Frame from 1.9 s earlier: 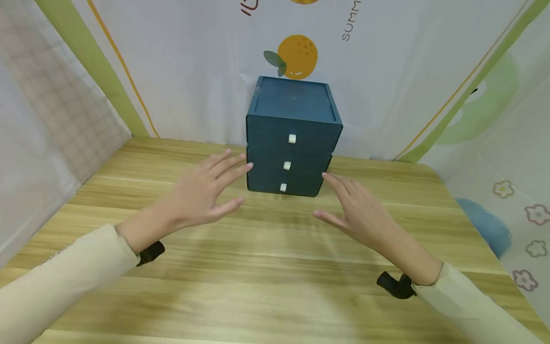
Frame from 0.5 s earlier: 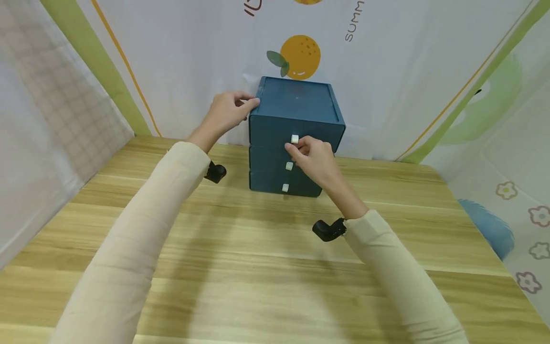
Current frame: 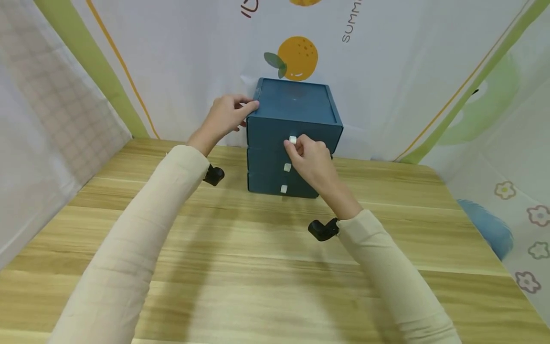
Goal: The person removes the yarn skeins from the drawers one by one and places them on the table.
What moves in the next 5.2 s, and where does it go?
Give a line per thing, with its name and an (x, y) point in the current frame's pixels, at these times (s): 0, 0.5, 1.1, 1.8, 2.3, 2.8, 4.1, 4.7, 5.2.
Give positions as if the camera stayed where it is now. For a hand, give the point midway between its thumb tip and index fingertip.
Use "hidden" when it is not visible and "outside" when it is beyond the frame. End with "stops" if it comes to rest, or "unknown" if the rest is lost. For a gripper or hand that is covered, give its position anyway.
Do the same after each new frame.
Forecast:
blue top drawer with white handle: (293, 137) (293, 138) (293, 143) (292, 150) (293, 157) (294, 163) stops
right hand: (286, 150) (286, 152) (287, 160) (288, 172) (287, 180) (287, 191) (288, 194) (288, 144) (273, 156)

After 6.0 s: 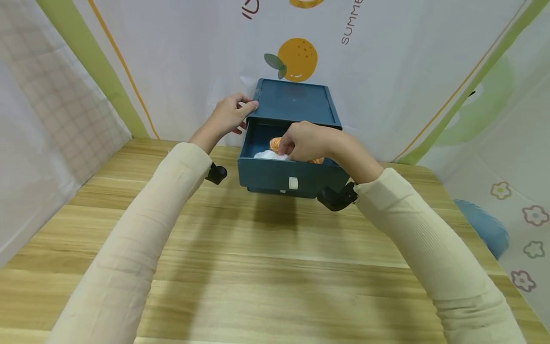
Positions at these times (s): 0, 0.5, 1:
white yarn skein: (275, 156) (285, 149) (305, 131)
right hand: (278, 158) (283, 151) (303, 132)

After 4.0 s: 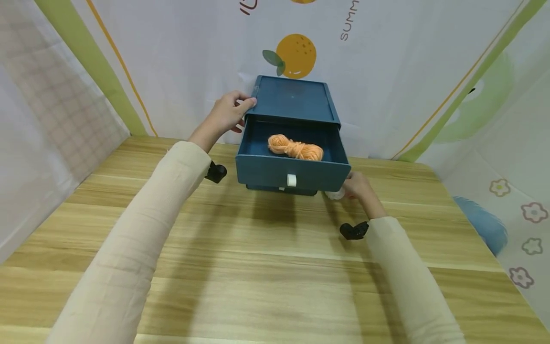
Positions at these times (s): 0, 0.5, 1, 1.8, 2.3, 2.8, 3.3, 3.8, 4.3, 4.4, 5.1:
orange yarn skein: (296, 149) (296, 149) (296, 149) (296, 149) (294, 149) (293, 149) (292, 148) (297, 135) (329, 120) (337, 120) (374, 145)
right hand: (339, 183) (343, 176) (349, 143) (301, 143) (292, 148) (292, 150) (292, 148) (300, 134) (331, 120) (339, 119) (375, 145)

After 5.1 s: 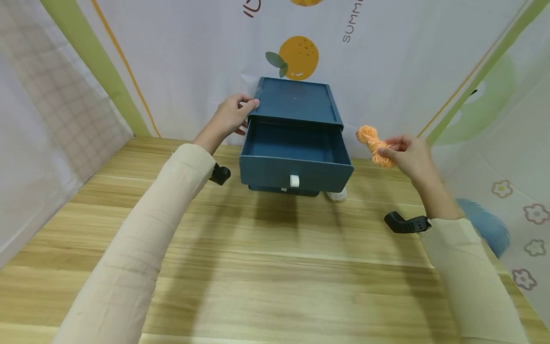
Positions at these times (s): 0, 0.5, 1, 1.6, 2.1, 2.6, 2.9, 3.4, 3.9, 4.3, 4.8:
orange yarn skein: (376, 146) (367, 170) (359, 185) (357, 189) (355, 185) stops
right hand: (377, 146) (367, 171) (358, 184) (351, 186) (352, 183) (344, 201) (322, 212) (288, 199) (289, 193) (288, 192) (287, 183)

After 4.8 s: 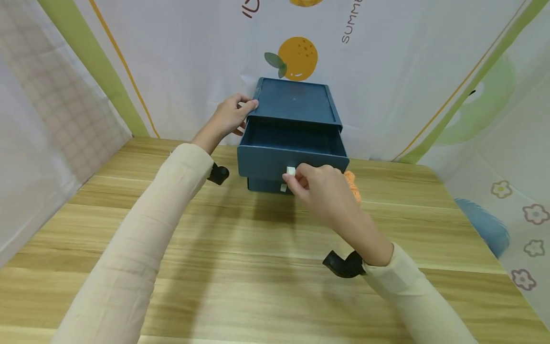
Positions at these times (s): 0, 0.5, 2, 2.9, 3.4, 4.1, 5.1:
blue top drawer with white handle: (292, 158) (292, 153) (293, 138) stops
right hand: (286, 184) (287, 176) (288, 153) (287, 154) (282, 173) (282, 174) (286, 180)

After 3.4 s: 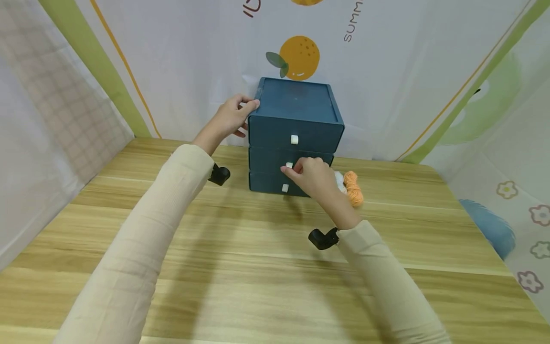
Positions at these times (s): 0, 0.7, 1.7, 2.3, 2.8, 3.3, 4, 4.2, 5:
blue middle drawer with white handle: (289, 163) (290, 163) (290, 167) (290, 173) (290, 178) (290, 184) (290, 192) stops
right hand: (284, 173) (284, 174) (288, 180) (289, 188) (289, 197) (290, 208) (290, 220) (290, 222) (293, 213)

